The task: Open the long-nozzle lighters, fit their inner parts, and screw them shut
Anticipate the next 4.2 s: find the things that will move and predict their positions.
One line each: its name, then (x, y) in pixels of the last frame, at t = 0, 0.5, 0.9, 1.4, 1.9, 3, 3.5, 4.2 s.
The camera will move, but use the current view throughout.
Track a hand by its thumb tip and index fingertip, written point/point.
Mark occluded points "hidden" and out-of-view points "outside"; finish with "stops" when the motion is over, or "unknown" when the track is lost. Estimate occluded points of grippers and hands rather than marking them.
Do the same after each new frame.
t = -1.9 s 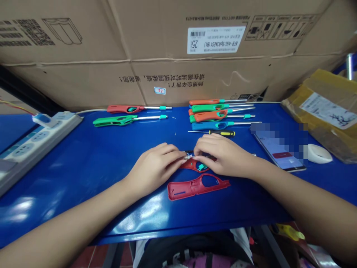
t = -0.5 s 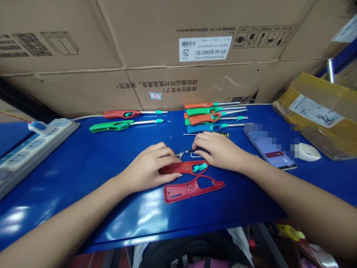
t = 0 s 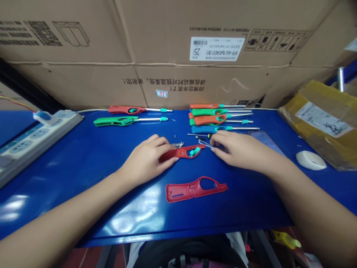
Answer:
dark red casing half: (194, 189) (194, 189) (194, 189) (195, 190) (186, 181) (188, 179) (184, 170) (184, 168)
metal nozzle with wires: (226, 148) (227, 148) (220, 162) (226, 160) (226, 160) (224, 158) (221, 168) (220, 165)
turquoise plastic trigger: (194, 152) (195, 153) (196, 152) (194, 155) (195, 153) (204, 157) stops
left hand: (178, 158)/(176, 151) (177, 159)/(180, 151) (178, 157)/(183, 154) (187, 201)/(186, 189) (179, 189)/(181, 176) (183, 187)/(184, 174) (180, 176)/(178, 169) (181, 173)/(177, 168)
right hand: (213, 149)/(213, 148) (221, 147)/(220, 150) (212, 159)/(211, 163) (195, 156)/(196, 154) (199, 152)/(198, 153) (226, 161)/(225, 162) (222, 169)/(222, 169) (215, 168)/(216, 169)

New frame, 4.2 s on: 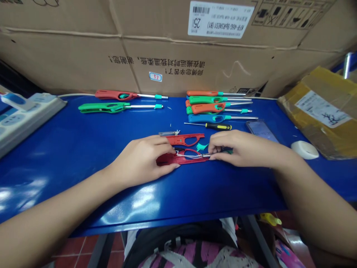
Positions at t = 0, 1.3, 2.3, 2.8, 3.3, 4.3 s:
turquoise plastic trigger: (201, 147) (201, 147) (201, 147) (201, 147) (202, 143) (188, 151)
left hand: (176, 163)/(172, 158) (177, 162)/(178, 154) (176, 155)/(175, 154) (176, 155)/(176, 153) (176, 154)/(176, 153) (178, 153)/(180, 152)
right hand: (212, 157)/(213, 159) (203, 160)/(201, 156) (202, 160)/(198, 161) (206, 154)/(215, 157) (209, 144)/(207, 143) (198, 154)/(199, 159)

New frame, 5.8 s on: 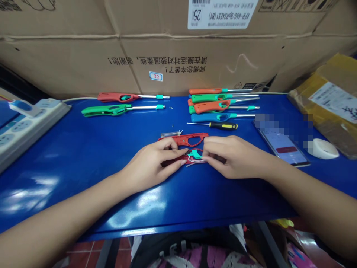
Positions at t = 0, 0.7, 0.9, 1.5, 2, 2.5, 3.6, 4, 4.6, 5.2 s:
left hand: (183, 161)/(190, 153) (183, 165)/(189, 156) (182, 165)/(189, 154) (183, 166)/(189, 158) (184, 166)/(189, 159) (179, 167)/(189, 156) (179, 164)/(187, 153) (182, 164)/(186, 158) (176, 167)/(194, 155) (174, 151)/(181, 133)
right hand: (206, 157)/(210, 162) (205, 159)/(209, 164) (206, 159)/(209, 164) (205, 158)/(207, 164) (202, 160)/(205, 165) (198, 161)/(206, 159) (200, 159)/(200, 160) (200, 158)/(199, 160) (201, 152)/(201, 155) (202, 165)/(197, 161)

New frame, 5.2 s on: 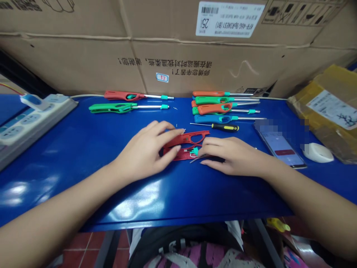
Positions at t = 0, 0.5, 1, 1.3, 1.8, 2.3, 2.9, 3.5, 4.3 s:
dark red casing half: (185, 153) (185, 153) (185, 153) (189, 160) (190, 163) stops
turquoise plastic trigger: (195, 151) (195, 151) (195, 151) (199, 154) stops
clear lighter gas tank: (173, 133) (172, 133) (173, 133) (185, 143) (190, 150) (190, 150) (188, 154) (188, 151) (188, 151)
left hand: (179, 148)/(185, 132) (170, 137)/(172, 133) (171, 134)/(175, 132) (185, 141)/(184, 145) (188, 149)/(188, 152) (189, 150)/(188, 152) (190, 156)/(191, 154) (189, 151)/(189, 149) (188, 152)/(190, 151)
right hand: (205, 163)/(200, 159) (204, 164)/(205, 163) (205, 164)/(210, 165) (207, 156)/(210, 160) (202, 155)/(203, 159) (204, 155)/(206, 160) (204, 156)/(206, 161) stops

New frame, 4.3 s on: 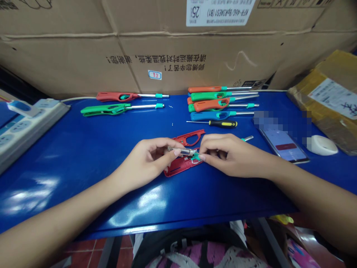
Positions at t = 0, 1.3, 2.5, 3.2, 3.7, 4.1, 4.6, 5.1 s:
right hand: (201, 157)/(204, 163) (202, 153)/(205, 159) (201, 151)/(204, 159) (201, 153)/(202, 160) (199, 147)/(198, 149) (199, 149)/(199, 153) (200, 147)/(199, 152) (199, 150)/(199, 156)

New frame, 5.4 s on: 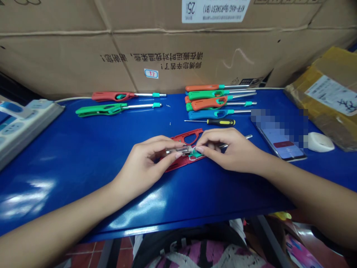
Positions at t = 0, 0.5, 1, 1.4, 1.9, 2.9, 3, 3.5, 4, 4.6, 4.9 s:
dark red casing half: (185, 161) (185, 161) (182, 160) (180, 157) (177, 157) (181, 155) (181, 155) (182, 155) (185, 156) (188, 159) (188, 159)
clear lighter gas tank: (180, 150) (178, 152) (173, 162) (171, 159) (167, 160) (170, 160) (170, 160) (171, 159) (175, 161) stops
left hand: (183, 154)/(187, 147) (184, 155)/(187, 151) (179, 166)/(183, 164) (174, 162)/(176, 160) (170, 161)/(175, 160) (174, 159)/(173, 153) (176, 161)/(177, 154) (172, 162)/(175, 152) (172, 164)/(174, 155) (171, 148)/(179, 134) (175, 156)/(179, 139)
right hand: (198, 149)/(197, 153) (198, 150)/(196, 151) (198, 164)/(186, 155) (199, 171)/(182, 160) (198, 170)/(180, 159) (210, 150)/(208, 147) (207, 151)/(207, 148) (212, 148)/(210, 148) (208, 141)/(200, 139) (206, 128)/(211, 129) (203, 132)/(201, 130)

